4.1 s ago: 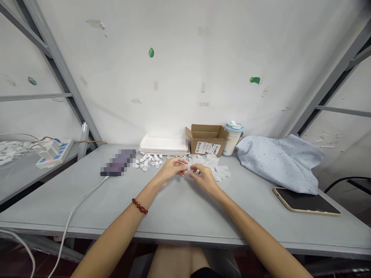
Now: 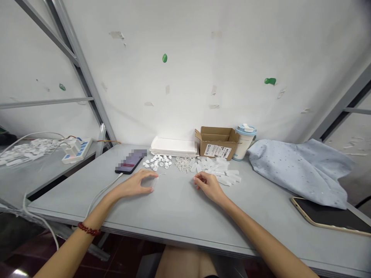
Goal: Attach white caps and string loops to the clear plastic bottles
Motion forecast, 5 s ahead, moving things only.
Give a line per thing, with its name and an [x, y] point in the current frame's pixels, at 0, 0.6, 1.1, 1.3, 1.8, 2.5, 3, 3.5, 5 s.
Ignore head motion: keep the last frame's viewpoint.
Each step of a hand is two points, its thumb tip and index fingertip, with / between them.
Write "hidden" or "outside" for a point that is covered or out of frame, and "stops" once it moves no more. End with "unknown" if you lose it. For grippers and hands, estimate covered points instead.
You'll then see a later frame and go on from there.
clear plastic bottle: hidden hidden hidden hidden hidden [198, 168] [196, 168] [196, 169] [163, 183]
left hand: [153, 188]/[159, 177] [158, 184]/[163, 174] [187, 169]/[187, 170] [186, 170]/[185, 172] [182, 158]/[182, 160] [188, 161]/[187, 162] [193, 165]/[192, 166] [193, 168]/[196, 166] [160, 190]/[167, 175]
right hand: [195, 178]/[194, 182] [195, 179]/[194, 182] [199, 173]/[192, 166] [195, 175]/[191, 168] [193, 176]/[193, 173] [201, 168]/[203, 167] [196, 173]/[201, 172] [196, 174]/[196, 166] [190, 183]/[186, 177]

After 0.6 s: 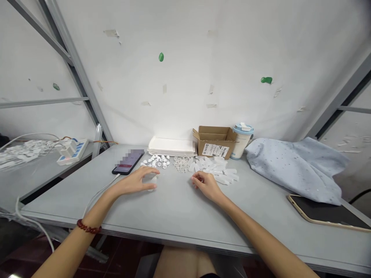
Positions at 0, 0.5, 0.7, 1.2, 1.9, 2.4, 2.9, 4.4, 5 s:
clear plastic bottle: hidden hidden hidden hidden [196, 167] [194, 168] [194, 169] [160, 184] [157, 185]
left hand: [156, 185]/[160, 174] [185, 169]/[185, 170] [184, 170]/[183, 172] [180, 157]/[179, 160] [186, 161]/[185, 162] [190, 165]/[190, 166] [191, 168]/[194, 166] [158, 190]/[164, 176] [156, 192]/[162, 177]
right hand: [193, 178]/[192, 182] [197, 173]/[190, 166] [193, 174]/[189, 168] [191, 176]/[191, 173] [199, 168]/[200, 167] [194, 172]/[198, 171] [194, 173]/[194, 165] [188, 183]/[184, 177] [183, 191]/[179, 182]

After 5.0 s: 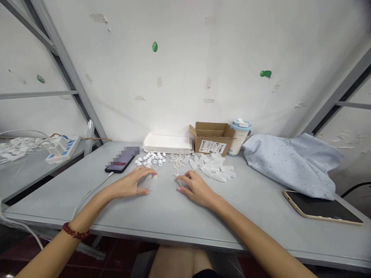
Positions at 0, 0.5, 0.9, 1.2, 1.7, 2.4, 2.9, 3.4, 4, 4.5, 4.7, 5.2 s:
clear plastic bottle: [152, 183] [153, 181] [156, 176] stops
clear plastic bottle: [179, 181] [179, 181] [179, 181] [179, 181] [188, 175] [191, 166] [192, 168] [193, 168] [192, 167] [192, 165] [193, 164] [196, 168]
left hand: [151, 190]/[158, 175] [152, 188]/[159, 176] [156, 183]/[162, 172] [159, 181]/[163, 169] [177, 173]/[180, 175] [188, 164]/[188, 163] [189, 166]/[191, 164] [192, 163]/[189, 164] [193, 164]/[190, 162] [193, 166]/[190, 161] [191, 165]/[189, 162] [198, 176]/[201, 165]
right hand: [179, 189]/[176, 179] [179, 188]/[176, 179] [180, 188]/[176, 179] [180, 188]/[176, 180] [191, 179]/[187, 176] [193, 171]/[192, 165] [192, 171]/[191, 164] [192, 171]/[192, 166] [192, 169]/[192, 162] [191, 169]/[192, 164] [192, 169]/[194, 164] [195, 165]/[198, 165]

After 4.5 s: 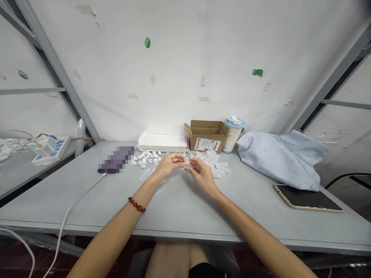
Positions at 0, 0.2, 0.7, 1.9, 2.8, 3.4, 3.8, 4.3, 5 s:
clear plastic bottle: [187, 163] [188, 161] [191, 166] [158, 175] [156, 176] [157, 179] [157, 179] [157, 179] hidden
left hand: [188, 164]/[185, 159] [187, 163]/[184, 160] [193, 173]/[196, 163] [157, 183]/[162, 169] [152, 182]/[160, 170] [165, 163]/[171, 164] [174, 158]/[175, 160] [177, 154]/[177, 154] [171, 158]/[171, 160]
right hand: [186, 167]/[188, 161] [187, 166]/[190, 162] [190, 163]/[193, 162] [185, 169]/[185, 175] [185, 170]/[185, 176] [189, 168]/[186, 161] [186, 171]/[186, 166] stops

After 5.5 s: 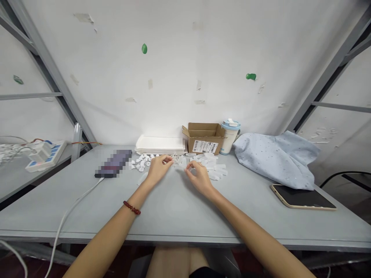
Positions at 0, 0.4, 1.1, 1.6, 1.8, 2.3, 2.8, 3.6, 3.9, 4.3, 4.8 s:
clear plastic bottle: [185, 166] [183, 164] [184, 166] [185, 166] [185, 166] [184, 170] [160, 180] stops
left hand: [174, 161]/[174, 161] [177, 164]/[180, 164] [180, 167]/[186, 162] [180, 167]/[185, 164] [183, 170]/[187, 162] [184, 174]/[187, 165] [160, 187]/[165, 174] [158, 186]/[163, 175] [158, 187]/[163, 175] [167, 164]/[172, 163] [169, 162]/[172, 166]
right hand: [187, 170]/[187, 170] [185, 170]/[187, 170] [184, 171]/[183, 162] [186, 169]/[185, 161] [186, 169]/[184, 161] [184, 171]/[183, 165] [183, 172]/[182, 165] [183, 172]/[181, 166] [183, 173]/[181, 166] [183, 173]/[180, 167] [184, 170]/[182, 165]

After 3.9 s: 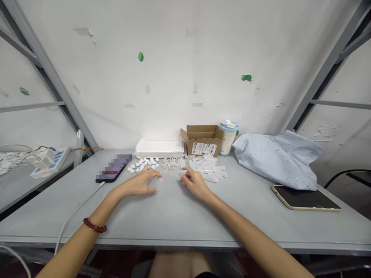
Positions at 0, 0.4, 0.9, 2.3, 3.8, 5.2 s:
left hand: [157, 191]/[162, 178] [166, 167]/[171, 166] [168, 165]/[171, 169] [173, 163]/[174, 163] [177, 161]/[176, 163] [180, 164]/[182, 161]
right hand: [182, 176]/[180, 169] [182, 176]/[179, 170] [184, 173]/[182, 167] [178, 172]/[180, 169] [183, 165]/[186, 164] [181, 169]/[180, 162]

